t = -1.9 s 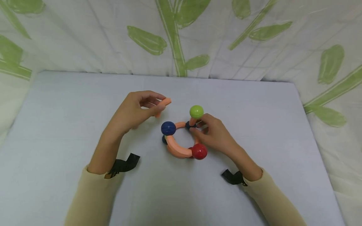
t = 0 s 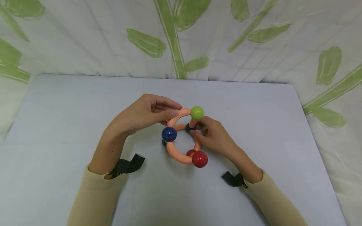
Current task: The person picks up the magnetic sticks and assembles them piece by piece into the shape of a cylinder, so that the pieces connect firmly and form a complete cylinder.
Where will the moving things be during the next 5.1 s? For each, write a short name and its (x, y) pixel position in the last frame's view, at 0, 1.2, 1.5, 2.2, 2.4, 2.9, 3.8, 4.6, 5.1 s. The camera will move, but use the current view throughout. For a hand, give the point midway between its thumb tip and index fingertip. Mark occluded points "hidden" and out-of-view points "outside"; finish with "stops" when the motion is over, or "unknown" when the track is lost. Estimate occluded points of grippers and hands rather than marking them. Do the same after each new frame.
curved peach magnetic stick: (178, 115) (178, 115) (178, 115) (177, 115) (176, 115) (177, 115) (175, 114) (168, 120) (166, 124)
left hand: (176, 112) (179, 113) (180, 113) (177, 110) (174, 114) (179, 128) (179, 128) (171, 131) (169, 135)
right hand: (190, 130) (191, 132) (196, 141) (191, 144) (191, 144) (192, 156) (189, 158) (195, 151) (195, 148)

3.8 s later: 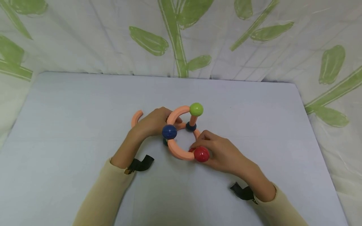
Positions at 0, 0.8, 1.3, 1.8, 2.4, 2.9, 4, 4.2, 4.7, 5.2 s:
magnetic ball-and-stick cylinder frame: (185, 136) (187, 135) (187, 137) (189, 136) (193, 134) (191, 132) stops
curved peach magnetic stick: (176, 113) (169, 118) (167, 123) (170, 138) (186, 147) (190, 148) (190, 147) (190, 148) (190, 148) (198, 146)
left hand: (180, 127) (173, 130) (171, 133) (164, 145) (170, 156) (179, 162) (162, 142) (168, 142) (168, 144) (170, 149)
right hand: (191, 157) (196, 149) (197, 146) (200, 137) (197, 128) (191, 124) (196, 131) (200, 133) (200, 149) (202, 144)

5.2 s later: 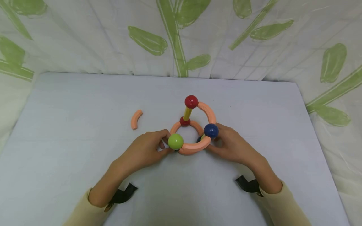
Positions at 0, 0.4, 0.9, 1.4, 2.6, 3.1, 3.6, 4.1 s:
curved peach magnetic stick: (135, 119) (135, 119) (136, 117) (140, 118) (169, 121) (173, 125) stops
left hand: (169, 149) (171, 151) (140, 123) (142, 119) (168, 122) (172, 126) stops
right hand: (201, 143) (201, 139) (200, 138) (201, 138) (201, 139) (200, 136) (192, 128) (187, 126)

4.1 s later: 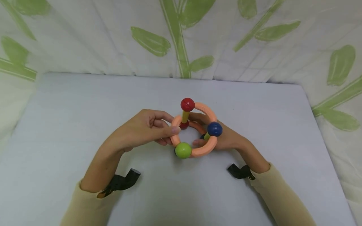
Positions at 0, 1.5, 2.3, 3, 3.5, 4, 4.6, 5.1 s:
curved peach magnetic stick: (175, 129) (175, 129) (175, 130) (177, 131) (176, 128) (175, 128) (175, 121) (175, 122)
left hand: (176, 129) (176, 130) (177, 131) (177, 131) (177, 128) (176, 127) (176, 121) (178, 124)
right hand: (189, 128) (182, 121) (184, 123) stops

